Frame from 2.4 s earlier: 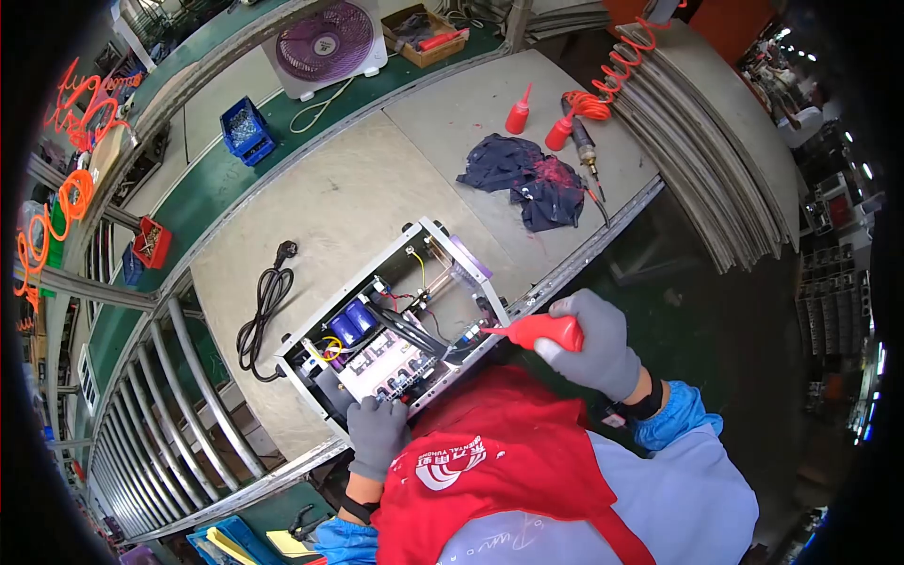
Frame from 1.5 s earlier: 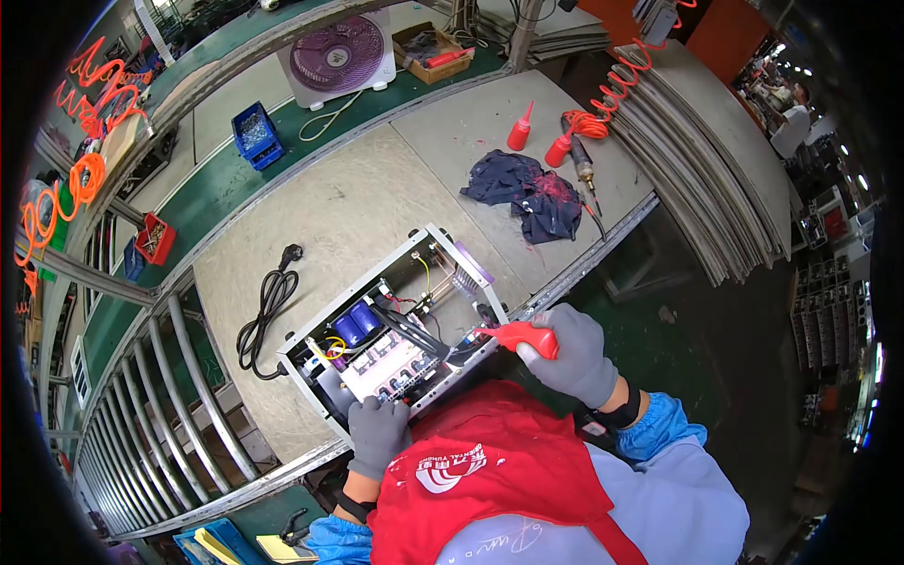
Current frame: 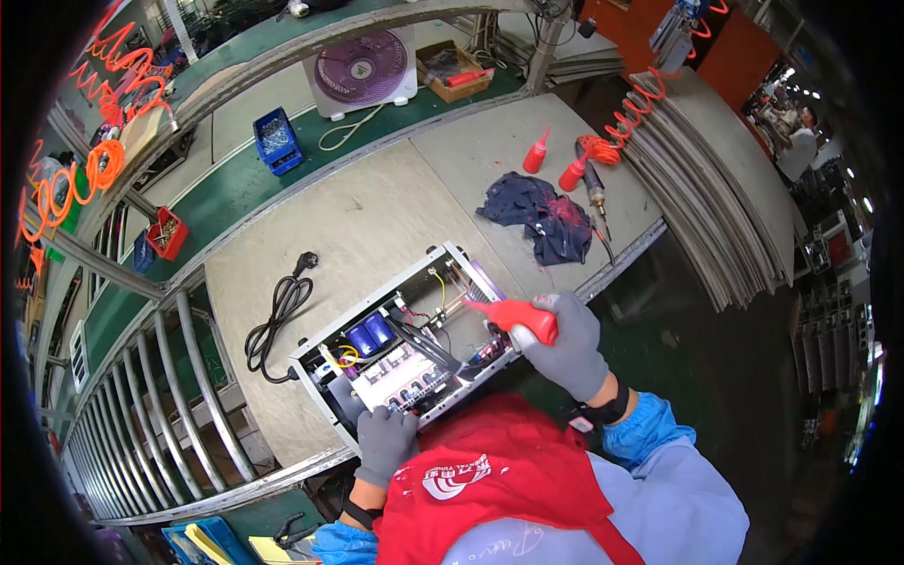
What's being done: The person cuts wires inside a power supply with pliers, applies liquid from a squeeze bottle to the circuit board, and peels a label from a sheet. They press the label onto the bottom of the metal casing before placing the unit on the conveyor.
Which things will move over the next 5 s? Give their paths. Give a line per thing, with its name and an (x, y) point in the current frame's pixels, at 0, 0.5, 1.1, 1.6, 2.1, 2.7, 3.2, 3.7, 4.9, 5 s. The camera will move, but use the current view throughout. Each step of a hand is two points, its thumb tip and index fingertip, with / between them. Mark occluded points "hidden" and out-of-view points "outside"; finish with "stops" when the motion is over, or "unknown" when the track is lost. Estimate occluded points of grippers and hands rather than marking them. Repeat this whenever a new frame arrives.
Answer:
red squeeze bottle: (520, 318) (477, 278) (470, 283) (450, 302) (432, 303) (432, 305) (430, 304) (428, 300) (501, 310) (499, 314)
right hand: (519, 327)/(538, 304) (476, 287)/(485, 269) (466, 291)/(477, 268) (446, 312)/(457, 285) (429, 311)/(434, 287) (428, 311)/(437, 283) (430, 307)/(439, 281) (432, 300)/(440, 276) (504, 310)/(516, 289) (503, 315)/(515, 295)

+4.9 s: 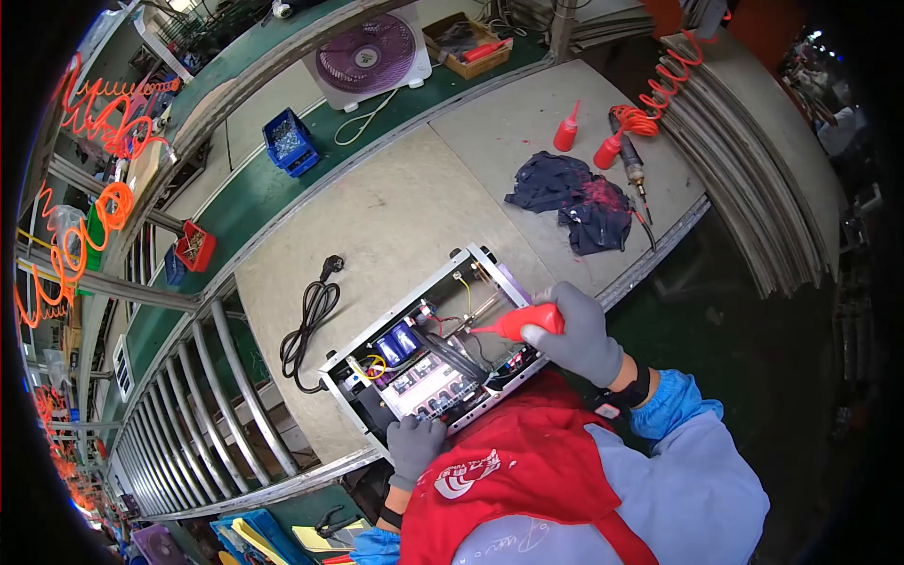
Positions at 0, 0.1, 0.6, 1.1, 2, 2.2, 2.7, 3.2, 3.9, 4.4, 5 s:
red squeeze bottle: (527, 322) (526, 325) (517, 326) (516, 320) (585, 257) (626, 248) (594, 272) stops
metal power supply unit: (434, 353) (433, 353) (433, 352) (433, 350) (431, 347) (435, 346) (412, 337) (405, 313) (402, 261) stops
black power cord: (311, 323) (311, 323) (311, 323) (311, 323) (311, 323) (311, 323) (311, 323) (311, 323) (311, 323) (377, 416) (384, 388)
left hand: (444, 437)/(436, 432) (443, 437)/(436, 432) (448, 436)/(435, 430) (443, 438)/(436, 428) (446, 435)/(443, 426) (452, 433)/(449, 421) (376, 389)/(359, 374) (361, 417)/(357, 404) outside outside outside
right hand: (527, 330)/(540, 306) (527, 333)/(540, 310) (517, 331)/(531, 308) (516, 326)/(529, 303) (606, 249)/(599, 250) (648, 250)/(641, 255) (506, 359)/(505, 361) (476, 291)/(483, 300) (443, 334)/(441, 313) (341, 505)/(334, 491) (334, 553)/(337, 542)

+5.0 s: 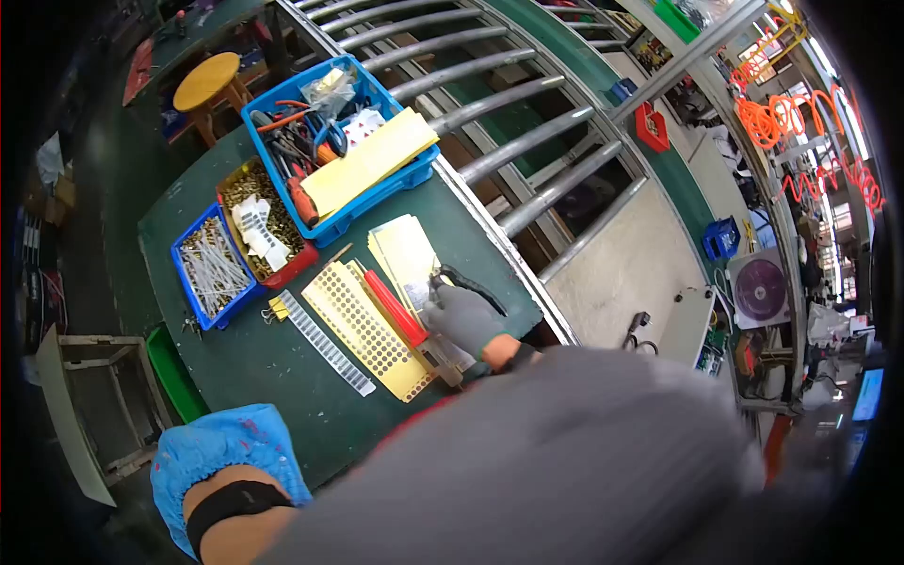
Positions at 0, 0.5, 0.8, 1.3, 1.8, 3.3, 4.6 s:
metal power supply unit: (699, 332) (699, 332) (699, 332) (699, 332) (699, 332) (699, 332) (696, 362)
metal tweezers: (435, 282) (419, 295) (436, 342) (411, 368) (423, 369) (703, 409) (713, 409)
left hand: (610, 504)/(661, 472) (546, 430)/(595, 378) (400, 373)/(405, 347) (410, 396)/(410, 377) (409, 395)/(414, 372) (651, 397)/(655, 385) (697, 396)/(701, 389)
right hand: (429, 307)/(441, 308) (424, 316)/(432, 309) (453, 352)/(447, 340) (417, 381)/(421, 372) (435, 377)/(435, 376) (703, 423)/(699, 417) (712, 422)/(709, 412)

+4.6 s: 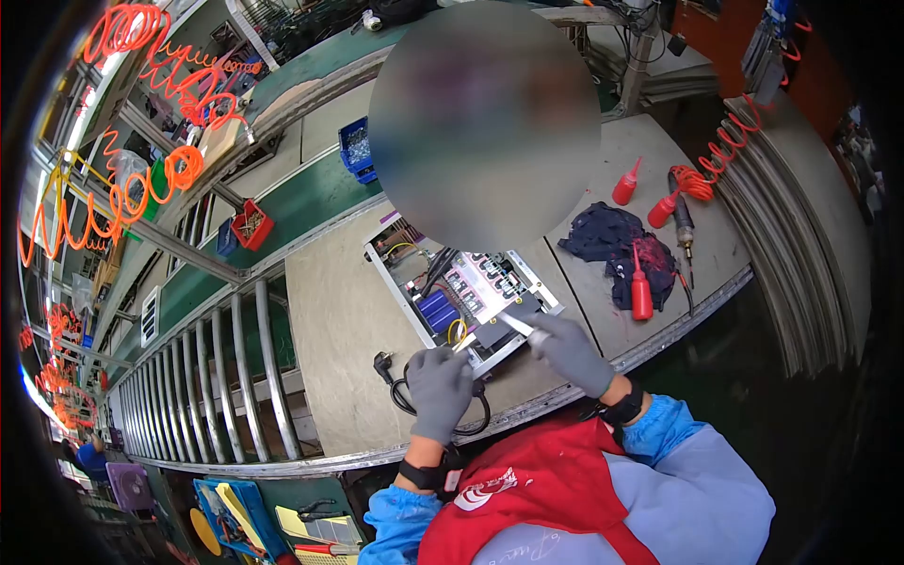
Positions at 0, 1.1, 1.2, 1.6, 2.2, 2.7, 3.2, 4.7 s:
metal power supply unit: (463, 290) (434, 281) (433, 282) (402, 298) (358, 337) (355, 322) stops
black power cord: (404, 391) (404, 391) (389, 397) (383, 462) (440, 428) stops
metal tweezers: (516, 323) (508, 316) (500, 320) (444, 356) (320, 440) (313, 522) outside (557, 268)
small white barcode label: hidden hidden hidden hidden hidden hidden outside (538, 244)
left hand: (464, 368)/(462, 350) (413, 389)/(395, 379) (408, 411)/(394, 400) (400, 461)/(381, 466) (367, 557)/(360, 553) outside outside (369, 456)/(334, 441)
right hand: (534, 338)/(520, 328) (499, 332)/(502, 327) (494, 340)/(496, 325) (445, 372)/(435, 344) (329, 454)/(317, 432) (317, 527)/(308, 518) outside (573, 291)/(559, 277)

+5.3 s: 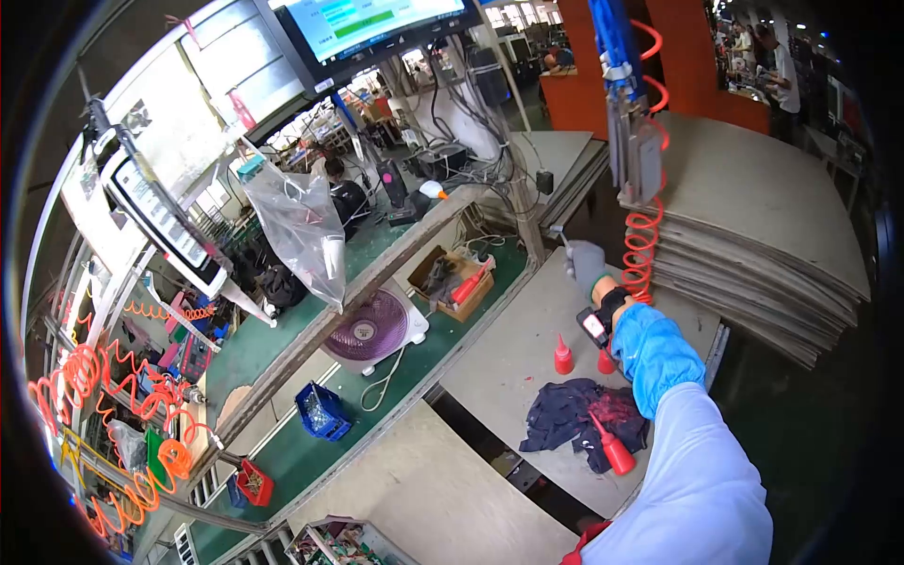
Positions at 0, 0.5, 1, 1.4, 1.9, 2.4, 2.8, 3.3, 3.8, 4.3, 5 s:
metal power supply unit: (346, 547) (346, 547) (346, 547) outside (375, 563) (374, 564) outside outside outside outside outside
metal tweezers: hidden hidden (461, 426) outside outside outside outside outside outside outside outside
small white barcode label: hidden hidden (436, 411) outside hidden hidden hidden hidden hidden hidden hidden

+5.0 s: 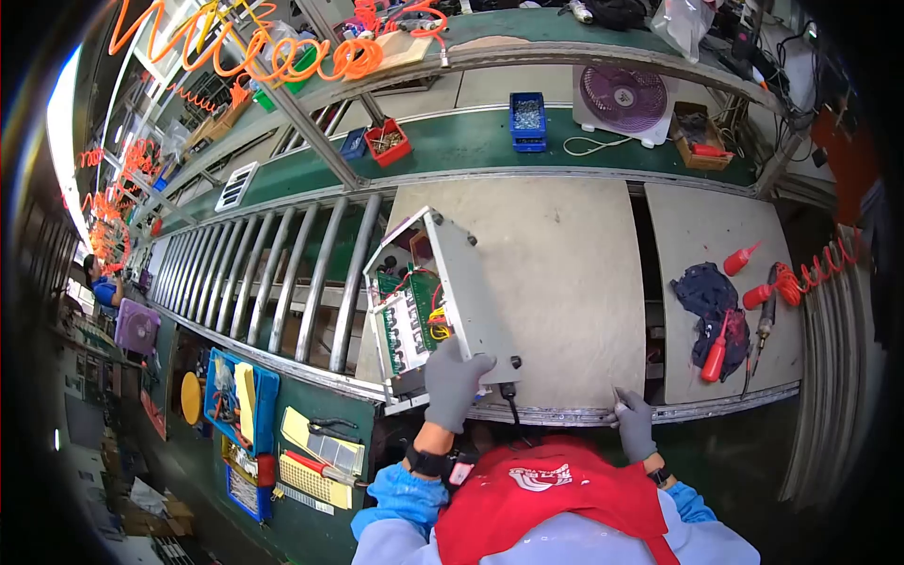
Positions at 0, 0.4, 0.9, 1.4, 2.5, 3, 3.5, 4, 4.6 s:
metal power supply unit: (438, 311) (466, 302) (473, 300) stops
metal tweezers: (617, 398) (583, 344) (347, 456) (318, 435) (307, 435) (305, 429) (435, 367) (480, 294) (492, 268)
silver rectangular label: hidden hidden hidden (320, 449) (309, 445) (290, 409) (366, 382) (452, 340) (461, 300)
left hand: (489, 359)/(477, 345) (439, 384)/(445, 360) (346, 454)/(329, 443) (343, 466)/(333, 453) (346, 466)/(330, 449) (278, 428)/(286, 419) (355, 389)/(367, 385) (421, 353)/(433, 354) (440, 311)/(442, 321)
right hand: (618, 405)/(613, 390) (585, 351)/(575, 334) (359, 467)/(354, 455) (321, 439)/(323, 433) (313, 441)/(313, 435) (316, 439)/(310, 425) (445, 390)/(442, 380) (474, 314)/(460, 322) (481, 291)/(477, 261)

